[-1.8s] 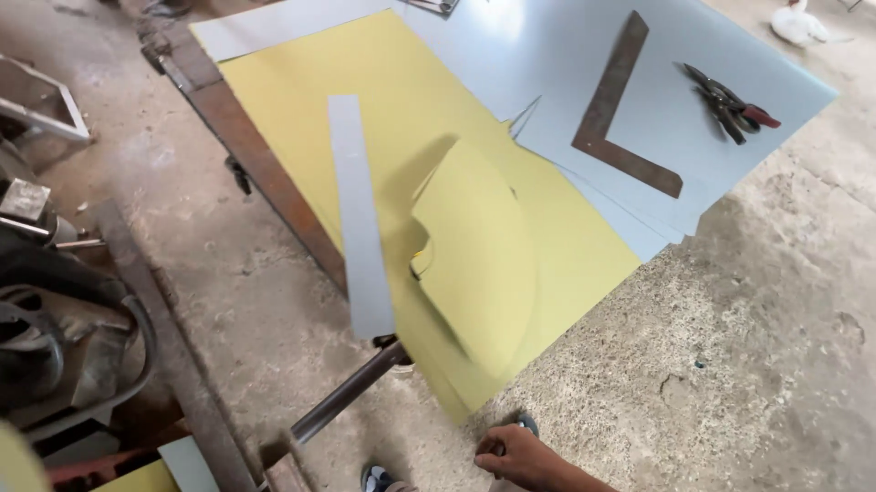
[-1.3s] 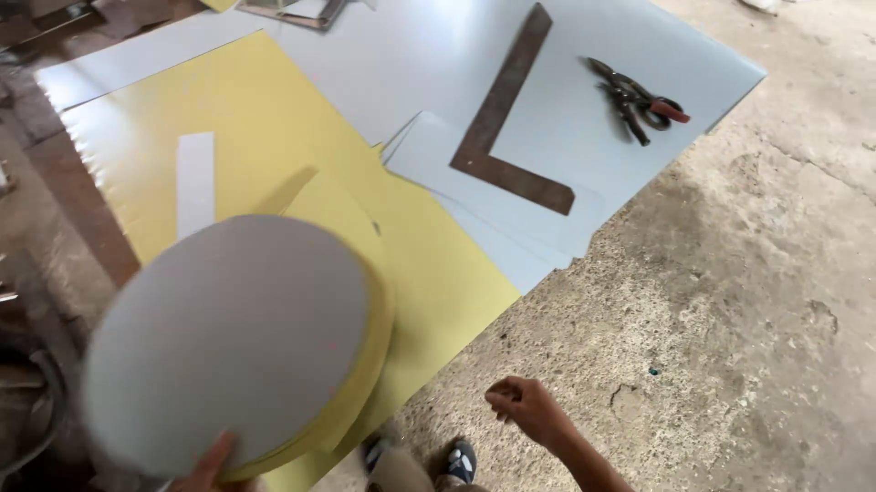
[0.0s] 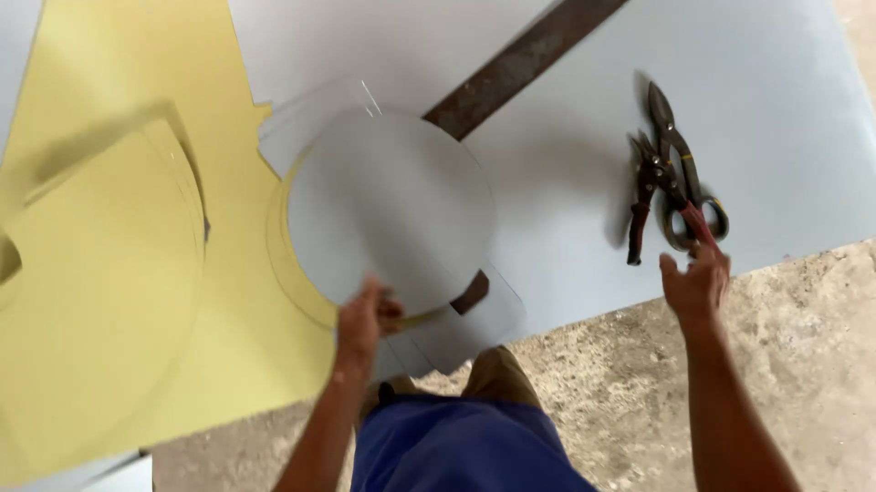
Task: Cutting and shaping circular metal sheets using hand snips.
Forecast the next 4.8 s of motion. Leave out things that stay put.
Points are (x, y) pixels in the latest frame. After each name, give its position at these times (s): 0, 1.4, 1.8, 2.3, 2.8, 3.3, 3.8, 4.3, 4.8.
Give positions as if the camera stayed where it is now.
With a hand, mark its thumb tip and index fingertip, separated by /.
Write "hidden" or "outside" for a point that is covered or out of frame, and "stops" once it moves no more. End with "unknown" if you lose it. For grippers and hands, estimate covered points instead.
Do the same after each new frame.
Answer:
grey circular metal sheet: (390, 212) (387, 199) (388, 202) (394, 213) (396, 210) (383, 206) (373, 206) stops
stack of yellow circular sheets: (283, 246) (331, 305) stops
black tin snips with loop handles: (680, 164) (680, 164) (680, 164) (680, 164) (690, 175) (702, 189) (561, 288) (526, 279) (521, 279)
red-handled aviation snips: (662, 194) (722, 155) (743, 146) (752, 141) stops
left hand: (369, 277)/(387, 284) (416, 287)/(425, 284) (433, 268)/(433, 262) (453, 269)/(442, 262) (456, 264)/(449, 256) (439, 256)/(432, 251) (440, 256)/(430, 256) (435, 260)/(433, 260) (432, 261)/(430, 261)
right hand: (658, 262)/(682, 251) (753, 186)/(757, 183) (760, 182)/(767, 172) (691, 236)/(723, 207) (694, 241)/(721, 223) (695, 213)/(676, 222) (589, 304)/(597, 308) (549, 294)/(563, 309) (548, 296)/(561, 307)

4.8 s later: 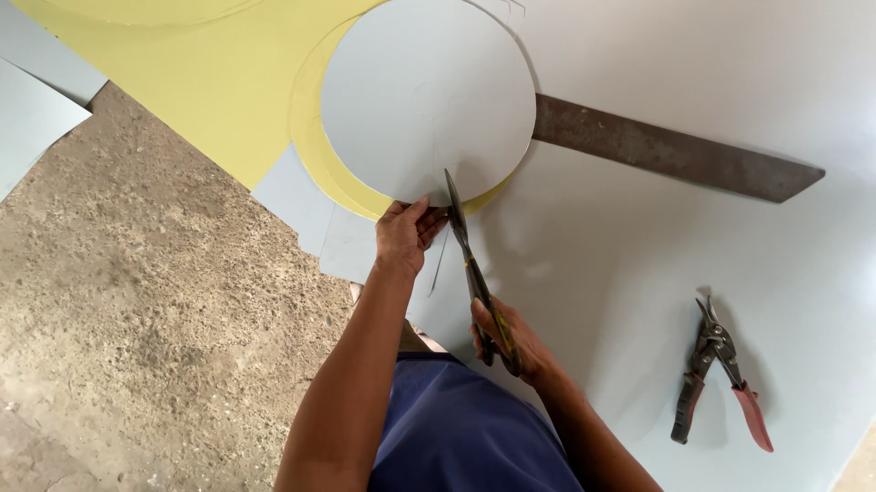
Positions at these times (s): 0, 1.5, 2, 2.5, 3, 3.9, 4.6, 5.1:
grey circular metal sheet: (428, 102) (425, 101) (428, 101) (423, 106) (430, 108) (430, 109) (436, 132) (437, 124)
black tin snips with loop handles: (474, 269) (475, 268) (474, 272) (473, 258) (471, 262) (473, 250) stops
right hand: (478, 301)/(475, 326) (474, 296)/(476, 325) (466, 310)/(469, 322) (467, 288)/(480, 320) (461, 299)/(469, 314) (459, 283)/(475, 306) stops

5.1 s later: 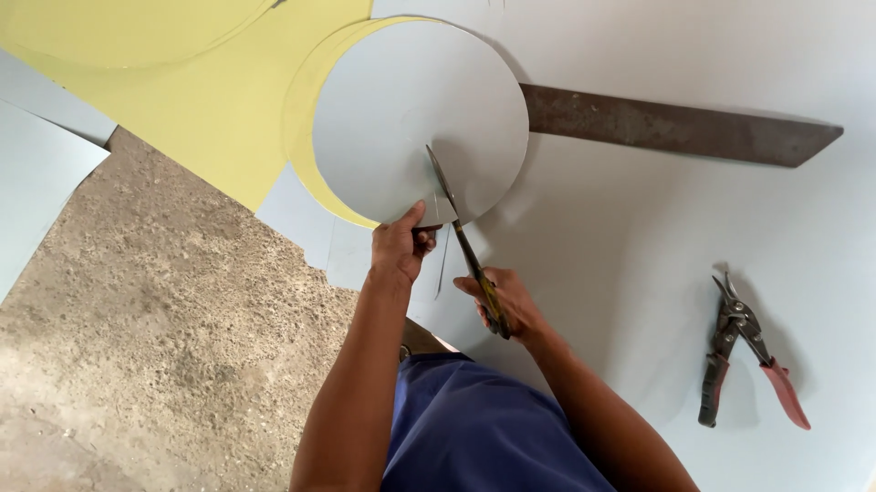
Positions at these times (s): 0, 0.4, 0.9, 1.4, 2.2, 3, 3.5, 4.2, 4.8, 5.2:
black tin snips with loop handles: (463, 242) (464, 234) (463, 240) (464, 237) (501, 285) (493, 288) (475, 280) (475, 279) (475, 279) (477, 268)
right hand: (456, 278)/(476, 298) (458, 274)/(475, 292) (459, 280)/(473, 292) (455, 270)/(478, 290) (509, 313)/(490, 321) (496, 324)/(495, 344) (474, 316)/(479, 335) (475, 312)/(482, 336) (473, 318)/(480, 330) (478, 296)/(488, 330)

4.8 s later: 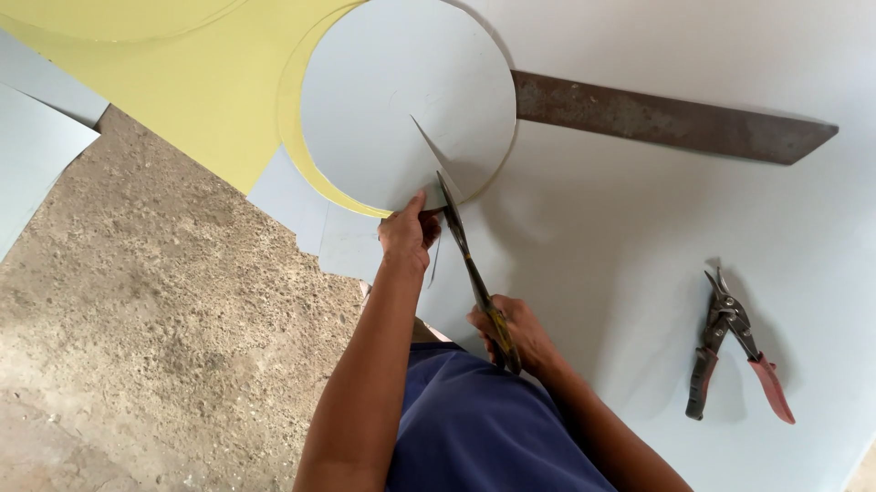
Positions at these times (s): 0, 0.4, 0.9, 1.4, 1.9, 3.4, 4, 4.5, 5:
grey circular metal sheet: (408, 107) (410, 114) (409, 109) (421, 123) (428, 125) (433, 142) stops
black tin snips with loop handles: (474, 271) (474, 259) (473, 262) (478, 255) stops
left hand: (426, 192)/(422, 201) (424, 195)/(423, 202) (423, 190)/(421, 201) (426, 201)/(420, 206) (431, 205)/(424, 208) (434, 219)/(430, 224) stops
right hand: (470, 311)/(477, 322) (475, 288)/(486, 323) (467, 297)/(482, 319) (467, 290)/(485, 317) (467, 290)/(480, 308) (471, 289)/(481, 312) (471, 288)/(487, 315) (467, 288)/(480, 310) (468, 294)/(472, 305)

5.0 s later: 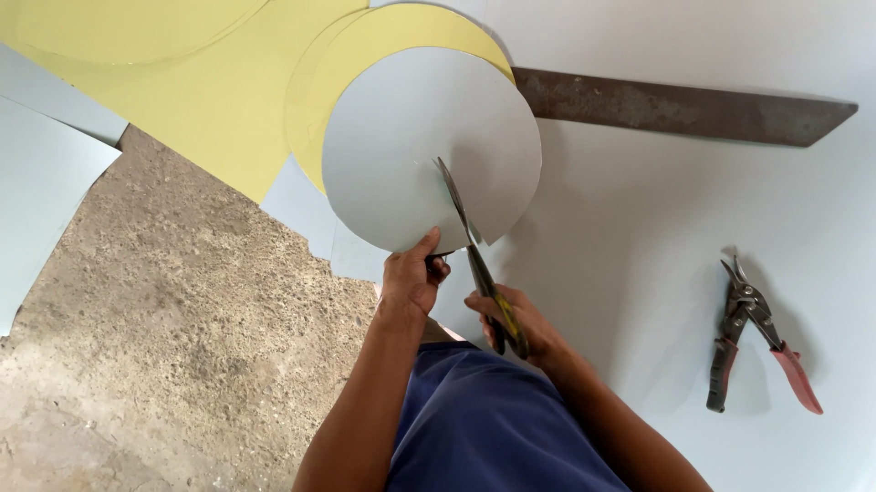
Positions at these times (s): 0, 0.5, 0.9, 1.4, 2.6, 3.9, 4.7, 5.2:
grey circular metal sheet: (431, 152) (432, 155) (430, 151) (447, 125) (602, 82) (455, 141) (473, 202) (474, 199)
black tin snips with loop handles: (476, 257) (474, 256) (472, 255) (543, 321) (575, 330) (602, 340) stops
red-handled aviation snips: (750, 325) (750, 325) (750, 325) (750, 325) (750, 325) (753, 352) (681, 304) (673, 303)
left hand: (435, 230)/(432, 232) (434, 235)/(431, 239) (434, 233)/(431, 236) (442, 193)/(441, 198) (637, 65)/(610, 59) (424, 221)/(422, 219) (487, 319)/(474, 269) (486, 295)/(480, 260)
right hand: (470, 299)/(475, 310) (466, 296)/(476, 307) (468, 300)/(471, 304) (563, 367)/(541, 349) (572, 386)/(600, 352) (713, 376)/(782, 370) (637, 352)/(686, 322) (607, 408)/(639, 374)

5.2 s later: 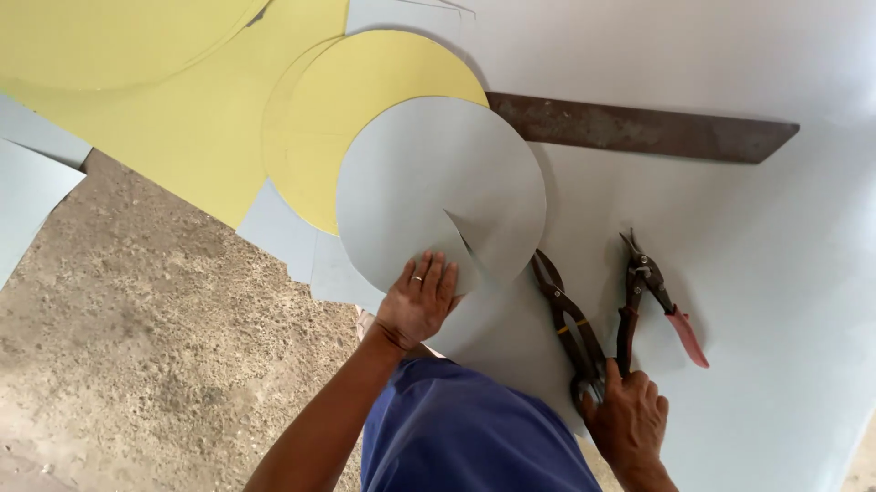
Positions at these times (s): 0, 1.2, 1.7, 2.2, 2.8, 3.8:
grey circular metal sheet: (441, 202) (433, 204) (440, 205) (435, 203) (426, 195) (392, 157)
black tin snips with loop handles: (574, 335) (532, 337) (479, 280) (476, 283) (573, 330) (538, 270)
red-handled aviation snips: (649, 295) (649, 295) (649, 295) (649, 295) (649, 295) (633, 262)
left hand: (460, 296)/(451, 263) (436, 289)/(435, 259) (441, 297)/(441, 264) (439, 298)/(440, 263) (462, 319)/(445, 269) (481, 169)/(494, 131)
right hand: (587, 397)/(613, 361) (572, 380)/(545, 403) (493, 305)/(485, 338) (485, 333)/(483, 336) (579, 383)/(573, 378) (669, 296)/(675, 306)

